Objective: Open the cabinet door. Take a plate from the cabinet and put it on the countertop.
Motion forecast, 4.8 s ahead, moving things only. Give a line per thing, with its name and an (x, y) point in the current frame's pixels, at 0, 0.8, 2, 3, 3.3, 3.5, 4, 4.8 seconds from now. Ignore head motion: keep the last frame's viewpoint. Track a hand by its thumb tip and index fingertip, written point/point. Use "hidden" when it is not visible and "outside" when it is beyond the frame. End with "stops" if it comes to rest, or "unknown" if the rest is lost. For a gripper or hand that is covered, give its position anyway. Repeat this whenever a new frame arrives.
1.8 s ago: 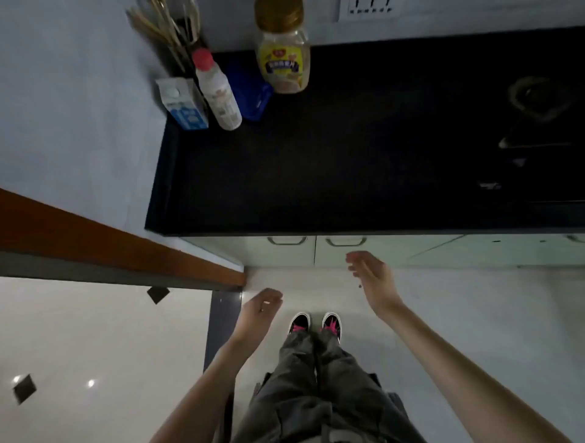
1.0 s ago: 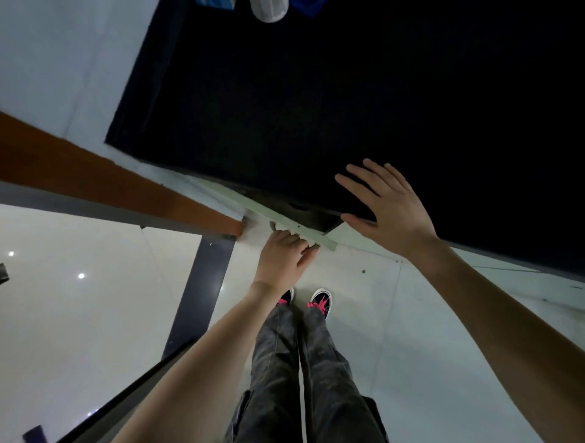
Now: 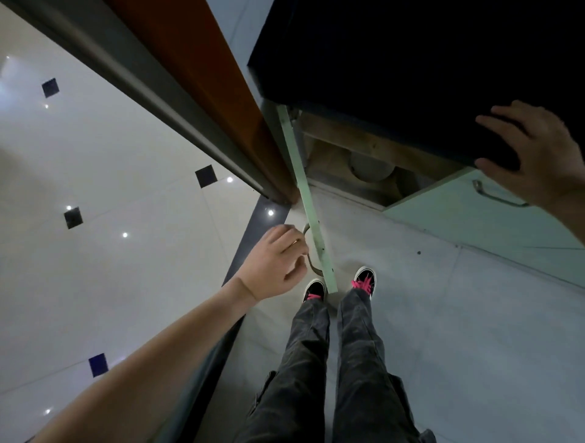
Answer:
pale green cabinet door: (306, 201) (266, 195) (306, 231) stops
pale green cabinet door: (475, 219) (475, 219) (495, 227) (502, 259) (501, 256) (498, 257) (511, 298) (542, 307)
left hand: (306, 257)/(308, 253) (242, 255)/(235, 255) (502, 160)/(514, 121) (503, 158)/(519, 120) (504, 158)/(519, 121) (504, 159)/(520, 122) (503, 159)/(525, 122) (510, 154)/(519, 128)
right hand: (480, 154)/(488, 114) (478, 158)/(484, 117) (475, 194)/(477, 190) (494, 323)/(485, 317) (529, 299)/(538, 292) (513, 275)/(522, 285) outside outside

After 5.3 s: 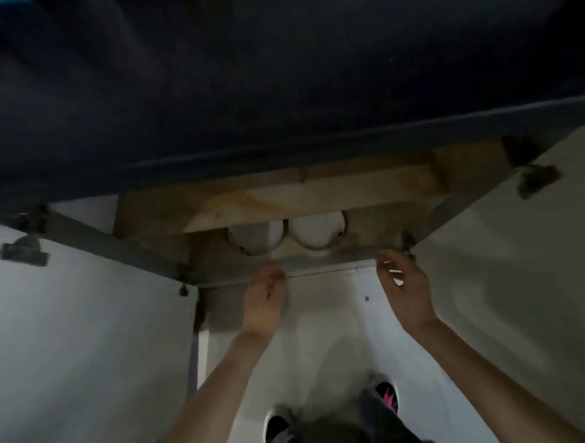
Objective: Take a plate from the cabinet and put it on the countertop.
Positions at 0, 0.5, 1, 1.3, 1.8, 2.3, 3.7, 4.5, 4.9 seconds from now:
white plate with yellow and grey cartoon rim: (317, 228) (316, 227) (324, 246) (350, 310) hidden hidden hidden hidden hidden
left hand: (282, 277)/(288, 274) (292, 238)/(295, 243) (295, 254)/(299, 250) (299, 320)/(307, 321) unknown
right hand: (379, 266)/(374, 255) (340, 231)/(339, 230) (350, 250)/(347, 246) (398, 314)/(393, 326) unknown

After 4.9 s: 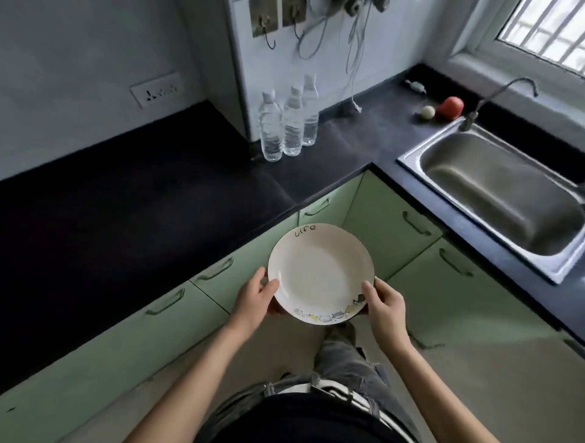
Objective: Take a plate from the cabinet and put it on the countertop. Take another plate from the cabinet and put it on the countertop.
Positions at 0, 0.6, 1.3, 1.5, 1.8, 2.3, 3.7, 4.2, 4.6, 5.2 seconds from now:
white plate with yellow and grey cartoon rim: (321, 273) (244, 188) (190, 140) (192, 136) (189, 134) (188, 132) hidden hidden hidden hidden
left hand: (278, 281)/(277, 285) (218, 217)/(221, 219) (167, 153)/(171, 158) (169, 150)/(173, 153) (167, 147)/(169, 150) (157, 147)/(161, 153) outside outside outside unknown
right hand: (365, 283)/(358, 297) (275, 180)/(274, 190) (220, 139)/(215, 142) (221, 135)/(215, 138) (218, 132)/(213, 135) (218, 130)/(219, 136) outside outside outside outside

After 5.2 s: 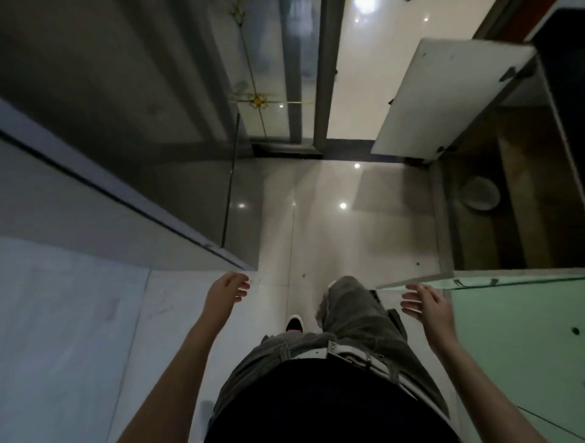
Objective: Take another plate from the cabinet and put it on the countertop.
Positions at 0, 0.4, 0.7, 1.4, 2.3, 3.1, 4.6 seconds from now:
white plate with orange cartoon rim: (481, 194) (481, 194) (481, 194) (481, 194) (474, 194) (460, 166) (375, 250)
left hand: (241, 280)/(250, 283) (289, 174)/(298, 177) (315, 120)/(322, 124) (449, 101)/(453, 103) (467, 181)/(470, 181) (447, 150)/(448, 153) (412, 251)/(410, 248)
right hand: (419, 289)/(405, 291) (431, 184)/(418, 186) (457, 140)/(445, 140) (492, 159)/(488, 154) (475, 208)/(475, 208) (454, 190)/(454, 191) (327, 240)/(337, 238)

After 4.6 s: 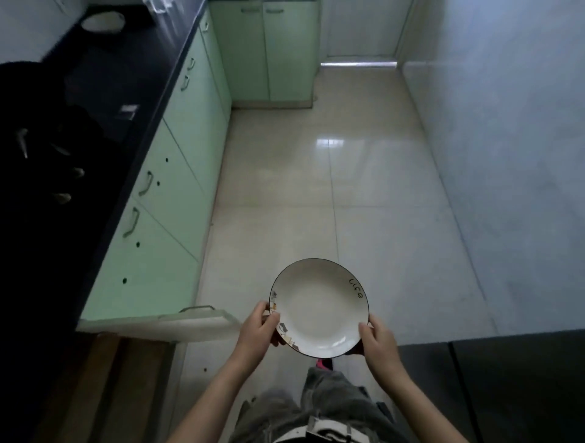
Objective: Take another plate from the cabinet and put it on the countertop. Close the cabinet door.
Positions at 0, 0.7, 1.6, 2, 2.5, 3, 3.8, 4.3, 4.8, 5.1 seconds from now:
white plate with orange cartoon rim: (319, 308) (292, 118) (241, 16) (192, 8) (147, 5) (108, 25) (86, 41) stops
left hand: (276, 317)/(276, 321) (267, 130)/(269, 131) (229, 30)/(230, 31) (184, 22)/(186, 23) (147, 17)/(148, 19) (109, 37)/(108, 37) (85, 53)/(85, 57) (84, 56)/(86, 60) (92, 32)/(95, 37) (164, 38)/(163, 36)
right hand: (360, 325)/(350, 329) (322, 130)/(320, 139) (263, 21)/(260, 21) (211, 8)/(209, 12) (161, 3)/(159, 7) (121, 22)/(119, 27) (102, 37)/(102, 42) (101, 37)/(101, 42) (112, 20)/(115, 24) (151, 23)/(155, 24)

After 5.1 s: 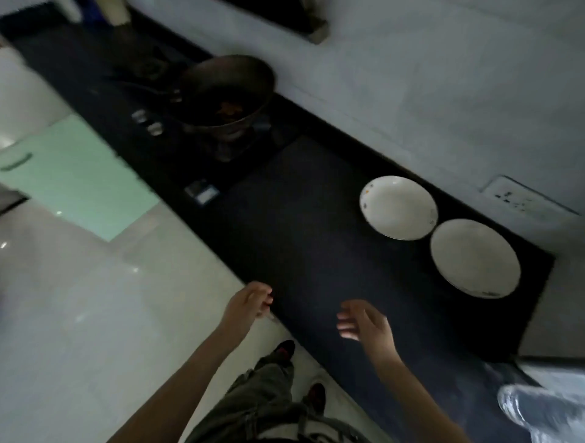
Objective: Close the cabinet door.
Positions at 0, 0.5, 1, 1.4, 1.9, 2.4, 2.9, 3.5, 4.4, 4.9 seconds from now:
pale green cabinet door: (78, 174) (78, 174) (78, 174) (78, 174) (78, 174) (78, 174) (78, 174) (76, 173) (86, 141) (100, 132)
left hand: (262, 293)/(271, 294) outside outside outside outside outside outside (54, 82)/(68, 78) (56, 73)/(71, 71) (57, 74)/(71, 71)
right hand: (353, 309)/(341, 312) (202, 355)/(197, 368) (105, 312)/(102, 323) (72, 244)/(70, 254) outside outside (18, 127)/(40, 130) (33, 135)/(36, 135) (43, 102)/(54, 107) (57, 90)/(71, 105)

